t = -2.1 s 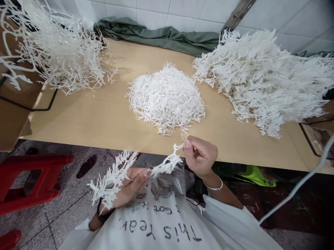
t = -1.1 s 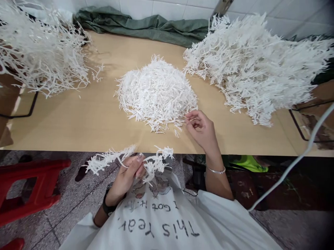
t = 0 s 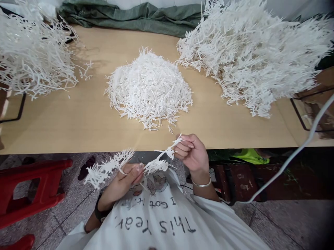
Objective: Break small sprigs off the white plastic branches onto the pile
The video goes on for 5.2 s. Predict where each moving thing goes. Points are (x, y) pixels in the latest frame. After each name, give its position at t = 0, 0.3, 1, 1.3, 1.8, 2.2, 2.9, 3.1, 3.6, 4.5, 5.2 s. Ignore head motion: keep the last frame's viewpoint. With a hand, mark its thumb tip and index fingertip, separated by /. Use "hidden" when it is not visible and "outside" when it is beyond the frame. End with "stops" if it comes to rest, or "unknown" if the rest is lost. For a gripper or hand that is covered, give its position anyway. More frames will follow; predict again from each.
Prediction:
white plastic branch: (133, 167) (90, 177) (112, 159) (116, 159) (120, 160) (119, 159) (120, 161) (122, 164) (99, 171) (105, 150) (106, 157)
left hand: (139, 166)/(132, 184) (110, 166)/(108, 181) (119, 153)/(116, 172) (124, 154)/(120, 174) (128, 155)/(123, 174) (130, 154)/(124, 172) (128, 155)/(123, 175) (129, 158)/(123, 180) (115, 168)/(114, 183) (111, 144)/(108, 164) (117, 151)/(111, 169)
right hand: (184, 135)/(195, 147) (257, 112)/(254, 128) (159, 145)/(165, 141) (147, 155)/(145, 150) (155, 142)/(154, 154) (146, 153)/(151, 154) (159, 141)/(155, 155) (166, 138)/(164, 151) (222, 119)/(209, 134) (173, 114)/(170, 111) (152, 141)/(164, 156)

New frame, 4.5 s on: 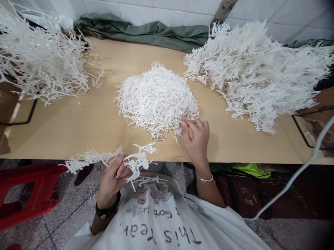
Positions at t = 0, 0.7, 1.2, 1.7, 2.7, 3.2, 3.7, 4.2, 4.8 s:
white plastic branch: (115, 160) (117, 168) (116, 173) (78, 175) (115, 162) (123, 173) (105, 166) (114, 159) (124, 160)
left hand: (122, 154)/(116, 174) (127, 161)/(119, 179) (123, 167)/(117, 187) (94, 174)/(89, 190) (127, 158)/(119, 178) (135, 171)/(125, 191) (111, 166)/(101, 185) (116, 156)/(108, 177) (130, 161)/(120, 178)
right hand: (183, 126)/(179, 123) (164, 154)/(174, 169) (170, 152)/(179, 168) (234, 137)/(222, 159) (163, 157)/(155, 148) (170, 152)/(178, 168) (217, 116)/(212, 130) (182, 125)/(193, 130) (154, 160)/(166, 167)

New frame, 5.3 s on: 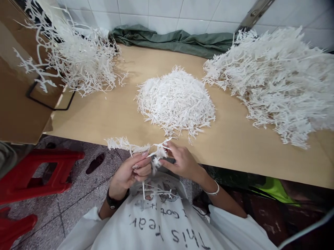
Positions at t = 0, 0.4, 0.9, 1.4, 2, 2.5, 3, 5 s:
white plastic branch: (142, 150) (135, 154) (144, 162) (120, 171) (125, 154) (121, 149) (91, 173) (94, 163)
left hand: (149, 153)/(134, 167) (137, 153)/(122, 167) (145, 163)/(129, 177) (137, 171)/(129, 190) (136, 151)/(126, 169) (125, 146)/(118, 166) (115, 160)/(108, 182) (109, 155)/(101, 172)
right hand: (159, 162)/(164, 154) (172, 154)/(185, 167) (205, 140)/(204, 165) outside/(304, 121) (189, 120)/(186, 120) (166, 143)/(172, 157) unknown

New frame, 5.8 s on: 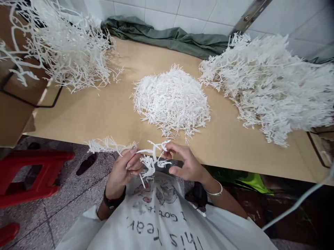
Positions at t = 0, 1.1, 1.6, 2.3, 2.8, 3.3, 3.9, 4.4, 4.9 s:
white plastic branch: (133, 153) (80, 176) (116, 154) (125, 156) (125, 155) (60, 155) (134, 146) (138, 150) (119, 152)
left hand: (137, 149)/(127, 164) (91, 168)/(80, 191) (119, 152)/(108, 173) (131, 154)/(119, 170) (134, 151)/(120, 169) (58, 148)/(64, 175) (135, 140)/(130, 164) (145, 147)/(139, 169) (128, 144)/(124, 167)
right hand: (166, 173)/(163, 156) (211, 127)/(206, 132) (170, 159)/(163, 145) (162, 161)/(169, 168) (165, 176)/(169, 179) (200, 146)/(204, 155) (180, 151)/(174, 138) (161, 151)/(157, 153) (169, 153)/(174, 168)

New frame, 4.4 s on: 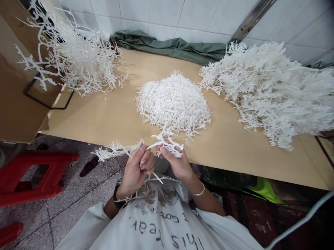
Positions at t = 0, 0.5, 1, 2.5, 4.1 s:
white plastic branch: (140, 147) (122, 148) (143, 147) (116, 145) hidden
left hand: (146, 144)/(140, 164) (130, 140)/(127, 162) (151, 152)/(145, 170) (125, 138)/(118, 159) unknown
right hand: (161, 149)/(157, 151) (168, 151)/(173, 165) (167, 142)/(176, 156) (190, 124)/(198, 126) (221, 133)/(220, 143)

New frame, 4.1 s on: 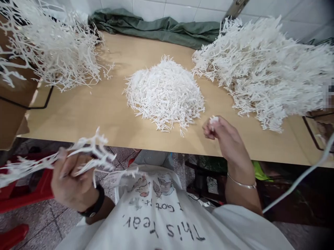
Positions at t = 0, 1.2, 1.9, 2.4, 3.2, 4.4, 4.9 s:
white plastic branch: hidden (119, 145) (128, 154) (104, 165) hidden (134, 154) (122, 178)
right hand: (213, 122)/(213, 133) (170, 137)/(172, 136) (146, 150)/(148, 152) (182, 156)/(188, 170) (273, 132)/(243, 157) (155, 166)/(174, 172) (161, 169)/(173, 184)

